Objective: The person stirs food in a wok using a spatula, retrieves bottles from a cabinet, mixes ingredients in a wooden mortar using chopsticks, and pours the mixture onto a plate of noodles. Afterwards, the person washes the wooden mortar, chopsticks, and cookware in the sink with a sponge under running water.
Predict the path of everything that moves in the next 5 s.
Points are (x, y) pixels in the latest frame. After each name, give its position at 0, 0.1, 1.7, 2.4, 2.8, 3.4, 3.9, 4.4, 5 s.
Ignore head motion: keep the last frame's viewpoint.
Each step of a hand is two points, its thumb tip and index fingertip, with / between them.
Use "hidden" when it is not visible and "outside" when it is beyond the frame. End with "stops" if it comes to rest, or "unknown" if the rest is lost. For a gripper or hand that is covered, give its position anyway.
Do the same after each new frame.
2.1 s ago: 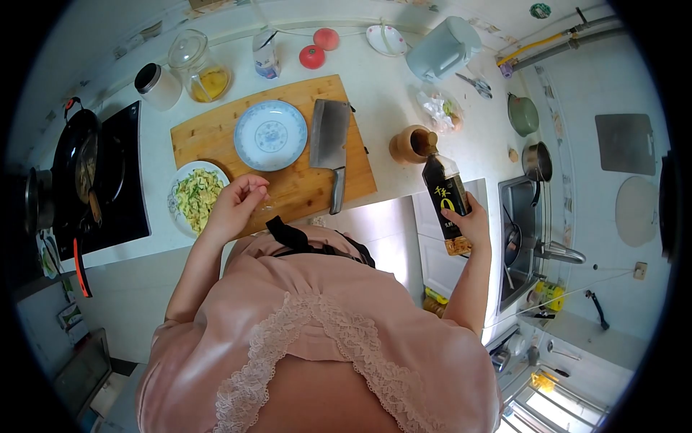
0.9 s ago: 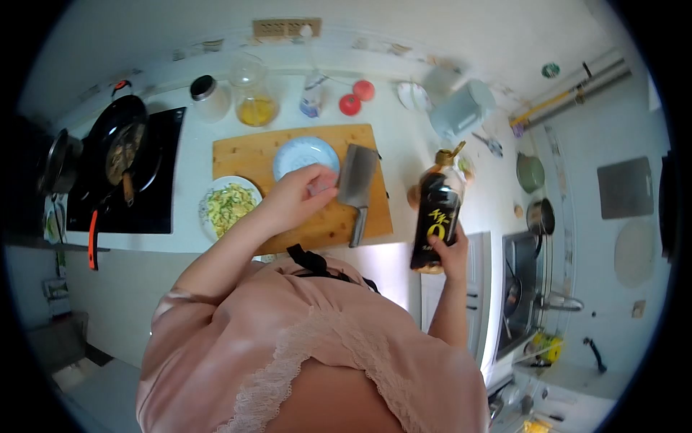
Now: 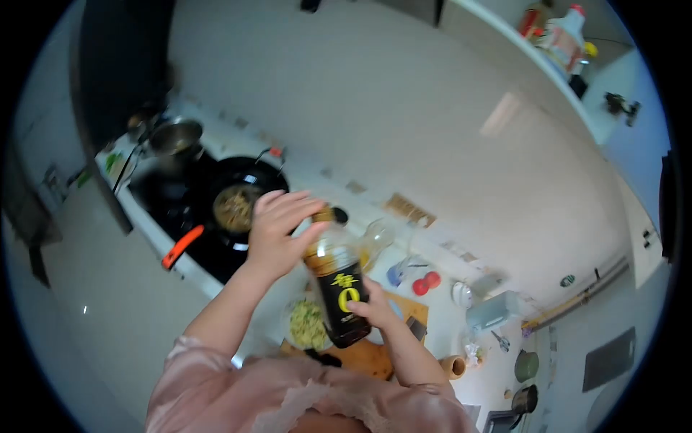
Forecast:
dark soy sauce bottle: (338, 284) (330, 270) hidden hidden hidden hidden hidden hidden hidden
left hand: (323, 226)/(319, 206) (308, 208)/(303, 189) (409, 371)/(411, 362) outside outside outside outside outside outside
right hand: (345, 304)/(344, 274) (337, 292)/(335, 261) (566, 289)/(570, 275) outside outside outside unknown

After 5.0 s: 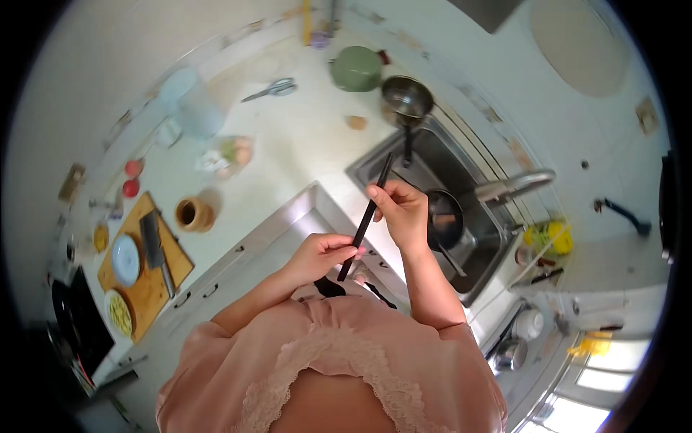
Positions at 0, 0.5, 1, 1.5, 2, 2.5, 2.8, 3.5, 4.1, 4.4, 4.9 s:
wooden mortar: (194, 214) (194, 214) (194, 214) (193, 214) (196, 214) (197, 216) (205, 221) (242, 229) (318, 234) (375, 231) (425, 224)
pair of black chopsticks: (365, 219) (212, 237) (184, 192) (177, 197) (188, 181) (204, 183) (215, 190) (253, 208) (370, 241) (440, 243) (490, 230)
left hand: (352, 250)/(362, 244) (220, 264)/(229, 260) (184, 249)/(192, 245) (188, 221)/(177, 224) (199, 228)/(169, 221) (196, 220)/(179, 208) (205, 226)/(187, 212) (207, 238)/(213, 223) (300, 220)/(318, 216) (365, 217)/(382, 217) (426, 208)/(435, 213)
right hand: (370, 187)/(372, 193) (215, 245)/(205, 240) (176, 191)/(176, 193) (168, 204)/(170, 205) (177, 191)/(181, 193) (190, 190)/(192, 202) (198, 197)/(199, 207) (232, 208)/(228, 218) (336, 229)/(338, 226) (413, 224)/(412, 223) (471, 215)/(467, 218)

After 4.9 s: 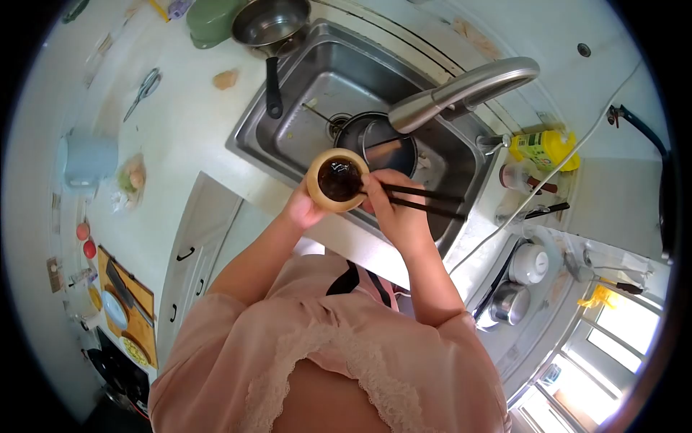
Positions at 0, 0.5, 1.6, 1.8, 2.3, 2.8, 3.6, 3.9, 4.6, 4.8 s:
wooden mortar: (338, 180) (367, 158) (367, 130) (368, 127) (368, 128) (297, 178) (180, 388) (192, 419) outside outside
pair of black chopsticks: (411, 197) (437, 170) (436, 69) (433, 69) (447, 66) (450, 193) (155, 412) outside outside outside
left hand: (320, 166)/(340, 165) (344, 145)/(363, 147) (348, 123)/(365, 123) (349, 119)/(366, 119) (351, 122)/(366, 121) (287, 166)/(306, 158) (174, 381)/(172, 371) (192, 415)/(186, 407) outside/(197, 431) outside
right hand: (365, 180)/(363, 183) (406, 152)/(401, 155) (441, 85)/(446, 84) (439, 83)/(443, 85) (443, 82)/(448, 84) (457, 173)/(442, 177) (164, 418)/(168, 413) outside outside outside

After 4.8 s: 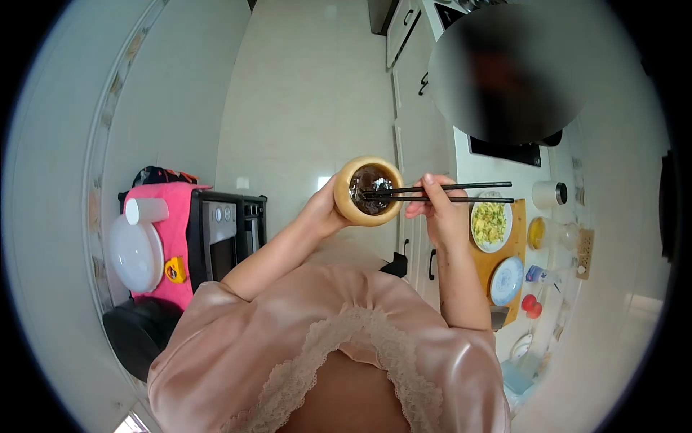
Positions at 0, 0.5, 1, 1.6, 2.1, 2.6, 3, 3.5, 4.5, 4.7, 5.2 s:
wooden mortar: (368, 192) (327, 124) (315, 113) (309, 116) (306, 107) (303, 104) (301, 103) (295, 102) (283, 68) (296, 50) outside
pair of black chopsticks: (438, 193) (388, 110) (354, 79) (334, 63) (346, 63) (345, 76) (343, 71) (334, 70) (304, 18) outside outside
left hand: (344, 170)/(366, 174) (306, 105)/(330, 108) (295, 97)/(318, 97) (286, 99)/(310, 98) (284, 93)/(306, 92) (281, 90)/(303, 90) (278, 89)/(300, 90) (273, 90)/(294, 89) (278, 56)/(295, 60) (290, 39)/(305, 44) outside
right hand: (428, 176)/(417, 186) (393, 89)/(380, 101) (309, 73)/(316, 83) (289, 64)/(299, 75) (317, 57)/(320, 70) (351, 56)/(340, 68) (351, 51)/(339, 64) (339, 52)/(331, 62) (281, 18)/(284, 28) outside/(311, 8) outside

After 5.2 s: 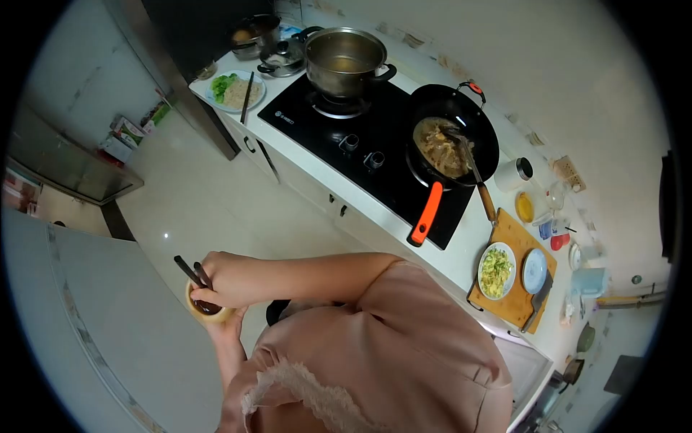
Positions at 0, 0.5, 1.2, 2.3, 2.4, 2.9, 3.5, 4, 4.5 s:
wooden mortar: (208, 302) (192, 182) (169, 120) (193, 77) (191, 71) (195, 83) (200, 87) (206, 74) (216, 78)
pair of black chopsticks: (197, 277) (184, 153) (173, 89) (202, 53) (199, 52) (190, 64) (203, 59) (224, 64) (237, 68)
left hand: (202, 293)/(215, 282) (184, 178)/(197, 171) (163, 118)/(173, 111) (190, 79)/(198, 74) (186, 69)/(197, 66) (191, 78)/(199, 76) (197, 81)/(205, 79) (200, 68)/(209, 69) (207, 70)/(216, 73)
right hand: (203, 297)/(211, 297) (167, 160)/(172, 162) (159, 94)/(163, 97) (190, 57)/(190, 60) (191, 52)/(192, 55) (186, 60)/(188, 63) (194, 59)/(195, 61) (219, 59)/(219, 65) (233, 62)/(231, 68)

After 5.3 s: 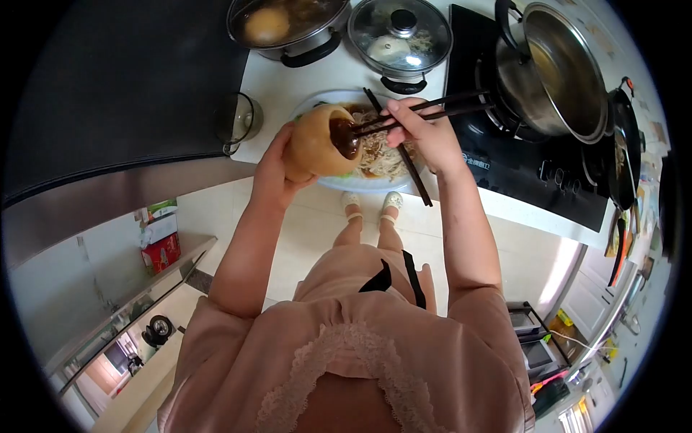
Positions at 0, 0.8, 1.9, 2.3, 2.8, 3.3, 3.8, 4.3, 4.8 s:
wooden mortar: (322, 142) (290, 134) (315, 156) (293, 160) (289, 166) (285, 157) (417, 226) (567, 275) (566, 229)
pair of black chopsticks: (417, 115) (397, 110) (431, 177) (503, 219) (430, 212) (424, 234) (549, 313) (574, 300) (596, 246)
left hand: (286, 129)/(301, 124) (266, 115)/(257, 100) (295, 142)/(279, 111) (261, 149)/(254, 129) (255, 164)/(269, 149) (238, 154)/(252, 134) (405, 220)/(436, 216) (575, 263)/(577, 261) (572, 220)/(573, 211)
right hand: (395, 101)/(387, 112) (361, 103)/(350, 111) (420, 164)/(412, 157) (489, 172)/(482, 165) (449, 208)/(427, 196) (409, 225)/(409, 214) (552, 305)/(550, 299) (576, 297)/(577, 292) (595, 217)/(598, 201)

